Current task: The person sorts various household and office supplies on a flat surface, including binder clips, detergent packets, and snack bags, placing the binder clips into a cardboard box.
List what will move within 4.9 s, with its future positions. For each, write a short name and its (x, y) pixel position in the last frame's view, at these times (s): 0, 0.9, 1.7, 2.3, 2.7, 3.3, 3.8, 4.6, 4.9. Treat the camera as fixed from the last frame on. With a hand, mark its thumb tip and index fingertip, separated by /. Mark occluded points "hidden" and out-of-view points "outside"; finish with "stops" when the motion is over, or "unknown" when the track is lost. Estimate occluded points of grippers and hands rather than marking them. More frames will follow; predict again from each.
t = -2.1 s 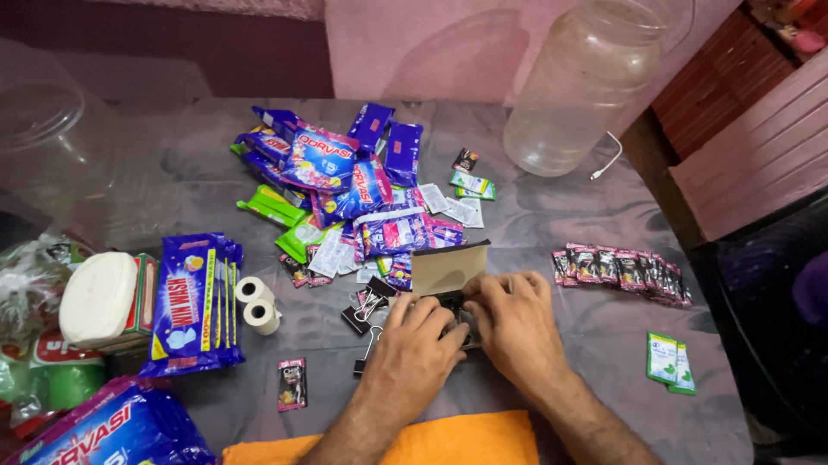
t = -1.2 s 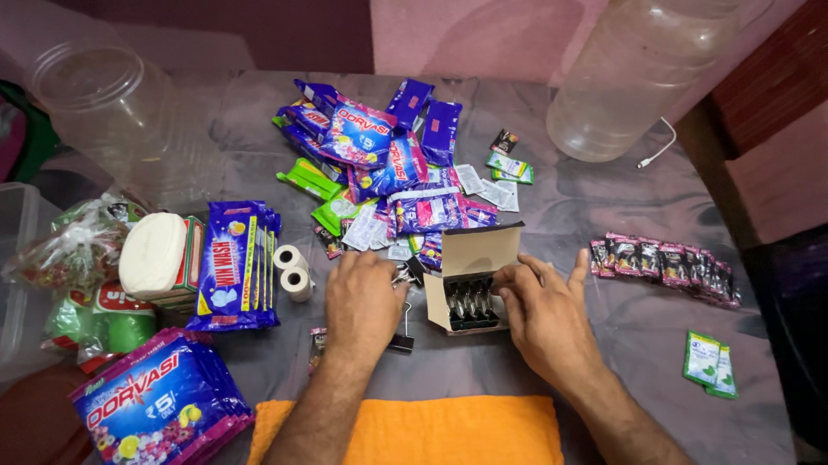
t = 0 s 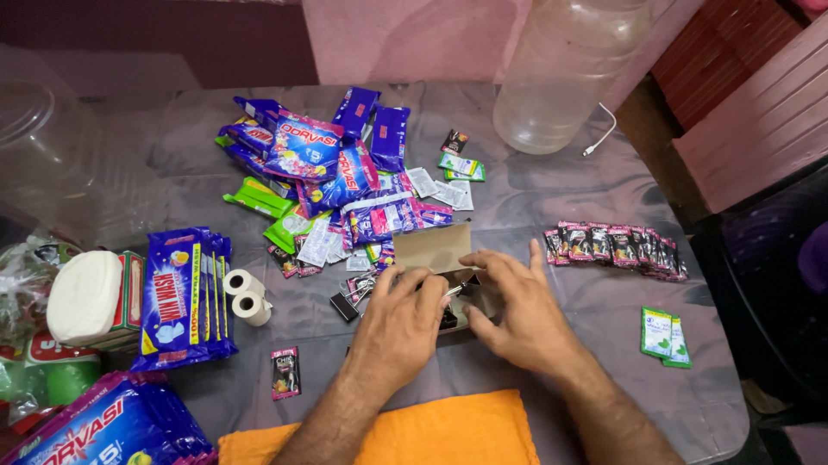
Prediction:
black binder clip: (458, 287) (476, 297) hidden hidden hidden hidden hidden hidden hidden
black binder clip: (345, 306) (345, 306) (345, 306) (349, 310) (344, 295) (488, 315) (483, 312) (483, 318) (484, 320)
left hand: (446, 300)/(443, 284) (460, 339)/(448, 258) (457, 339)/(456, 269) (359, 297)/(344, 279) (360, 303)/(341, 276) (476, 338)/(479, 301) (473, 339)/(476, 299) (477, 334)/(481, 305) (470, 334)/(489, 304)
right hand: (473, 314)/(468, 263) (478, 316)/(484, 290) (469, 319)/(472, 308) (475, 318)/(468, 307) (477, 319)/(468, 305) (483, 322)/(475, 304) (483, 314)/(469, 299) (477, 311)/(461, 287) (482, 310)/(466, 290)

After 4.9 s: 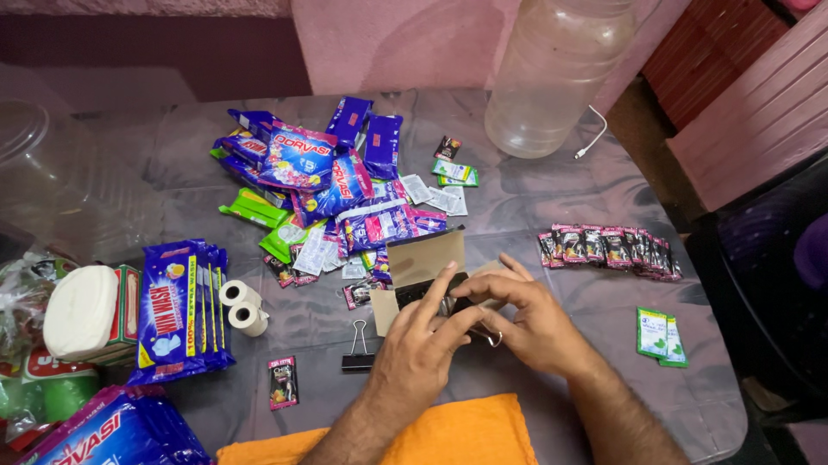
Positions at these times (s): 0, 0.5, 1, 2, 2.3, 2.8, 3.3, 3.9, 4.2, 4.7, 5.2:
small cardboard binder clip box: (428, 283) (428, 283) (429, 286) (430, 286) (427, 283) (427, 284) (428, 300) stops
black binder clip: (479, 325) (479, 322) (473, 284) hidden hidden hidden hidden hidden hidden hidden hidden
black binder clip: (358, 359) (358, 359) (358, 359) (358, 359) (358, 359) (358, 359) (358, 359) (368, 357) (378, 340) (402, 301) (479, 309)
left hand: (465, 340)/(483, 309) (465, 337)/(481, 310) (450, 324)/(451, 274) (439, 328)/(450, 275) (438, 328)/(450, 276) (433, 327)/(446, 275) (341, 280)/(336, 280) (362, 342)/(349, 336) (357, 332)/(344, 328) (399, 305)/(396, 296) (434, 322)/(430, 300)
right hand: (477, 316)/(460, 296) (475, 325)/(459, 297) (486, 295)/(474, 269) (468, 298)/(457, 284) (463, 297)/(458, 273) (451, 296)/(453, 272) (450, 297)/(450, 284) (456, 291)/(455, 281) (458, 294)/(457, 282) (478, 293)/(471, 275) (486, 324)/(493, 292)

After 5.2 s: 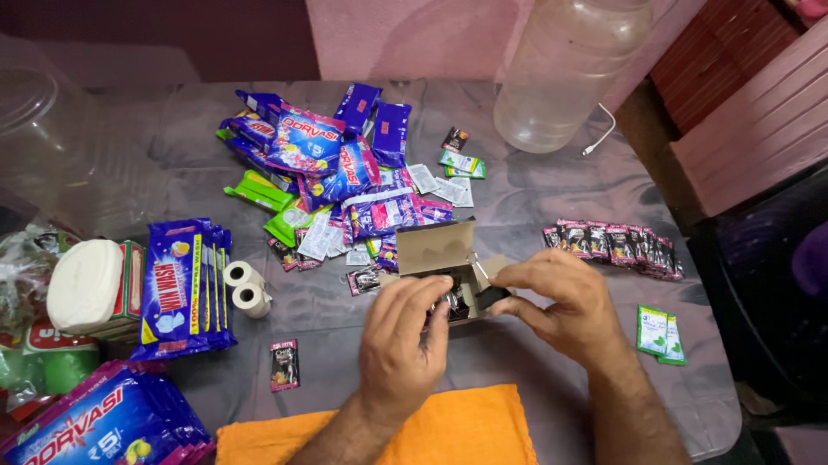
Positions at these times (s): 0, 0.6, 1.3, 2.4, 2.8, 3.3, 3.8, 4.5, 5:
black binder clip: (489, 294) (472, 306) hidden hidden hidden hidden hidden hidden hidden
left hand: (444, 306)/(442, 282) (413, 287)/(411, 266) (386, 266)/(381, 262) (396, 275)/(392, 269) (401, 277)/(399, 262) (423, 296)/(380, 224) (424, 301)/(422, 255) (428, 338)/(432, 287) (427, 334)/(432, 305)
right hand: (494, 310)/(503, 279) (475, 329)/(478, 291) (485, 319)/(481, 299) (508, 279)/(493, 247) (503, 276)/(501, 248) (469, 296)/(490, 214) (478, 285)/(475, 256) (477, 321)/(469, 290) (475, 322)/(466, 294)

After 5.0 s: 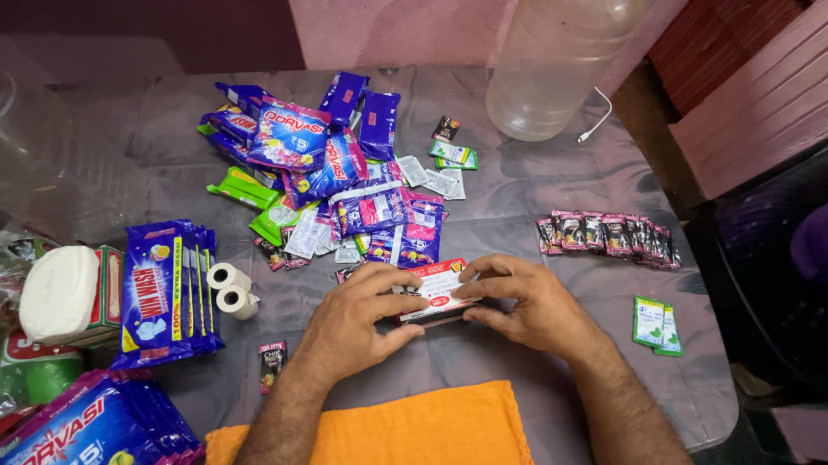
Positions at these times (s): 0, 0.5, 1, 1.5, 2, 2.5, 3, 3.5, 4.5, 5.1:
small cardboard binder clip box: (435, 293) (435, 292) (432, 289) (428, 283) (427, 281) (427, 281) (426, 281) (425, 278) stops
left hand: (419, 336)/(423, 305) (418, 330)/(422, 305) (415, 321)/(420, 306) (423, 315)/(423, 309) (438, 325)/(439, 317) (436, 326)/(439, 317) (434, 324)/(432, 314) (434, 330)/(437, 310) (427, 311)/(423, 308) (431, 313)/(428, 304)
right hand: (469, 321)/(459, 292) (469, 320)/(460, 296) (468, 317)/(469, 301) (465, 313)/(466, 298) (461, 314)/(464, 298) (462, 308)/(466, 292) (463, 312)/(463, 299) (466, 301)/(467, 291) (460, 309)/(463, 290) (463, 302)/(464, 286)

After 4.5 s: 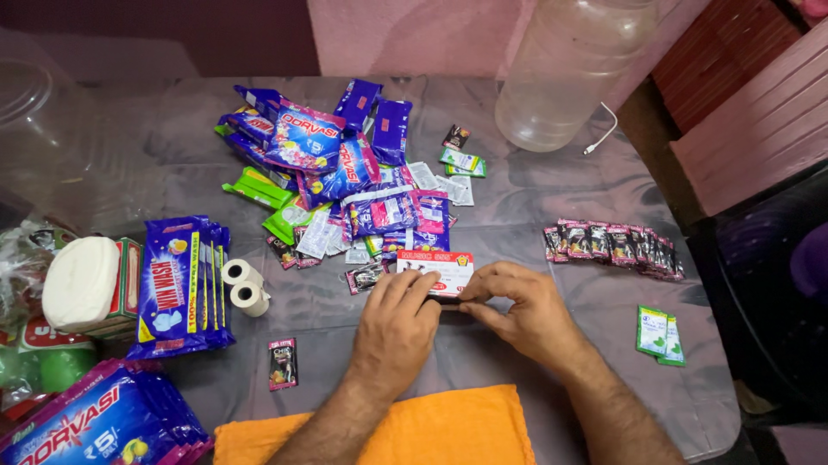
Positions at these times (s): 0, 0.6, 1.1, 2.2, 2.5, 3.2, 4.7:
small cardboard binder clip box: (435, 278) (440, 276) (442, 272) (442, 285) (460, 291) (426, 279) (416, 277)
left hand: (435, 313)/(431, 309) (438, 314)/(436, 306) (437, 311)/(442, 295) (426, 313)/(439, 296) (446, 310)/(439, 284) (439, 288)/(389, 229) (435, 284)/(406, 241)
right hand: (467, 311)/(471, 293) (470, 304)/(472, 289) (473, 303)/(470, 289) (456, 321)/(455, 284) (458, 313)/(462, 260) (446, 295)/(466, 231) (447, 316)/(441, 271)

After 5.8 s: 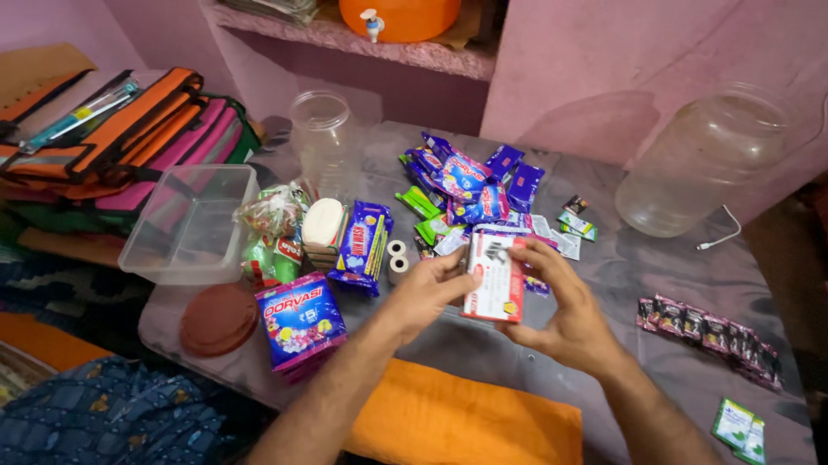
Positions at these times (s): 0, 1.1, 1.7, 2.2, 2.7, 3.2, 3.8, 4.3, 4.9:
small cardboard binder clip box: (494, 276) (386, 174) (375, 185) stops
blue and pink Oorvasi detergent packet: (462, 177) (462, 177) (462, 166) (481, 204) (486, 297) (486, 320) (488, 344) (446, 356) (301, 314)
left hand: (479, 279)/(489, 249) (387, 188)/(385, 181) (426, 200)/(418, 179) (444, 264)/(430, 238) (476, 308)/(471, 301) (469, 318)/(476, 295) (477, 291)/(475, 318) (439, 283)/(426, 306) (318, 264)/(296, 271)
right hand: (502, 326)/(513, 252) (388, 211)/(395, 175) (434, 204)/(452, 163) (507, 200)/(497, 205) (504, 315)/(494, 297) (517, 337)/(502, 310) (520, 343)/(507, 346) (480, 356)/(470, 341) (336, 318)/(350, 347)

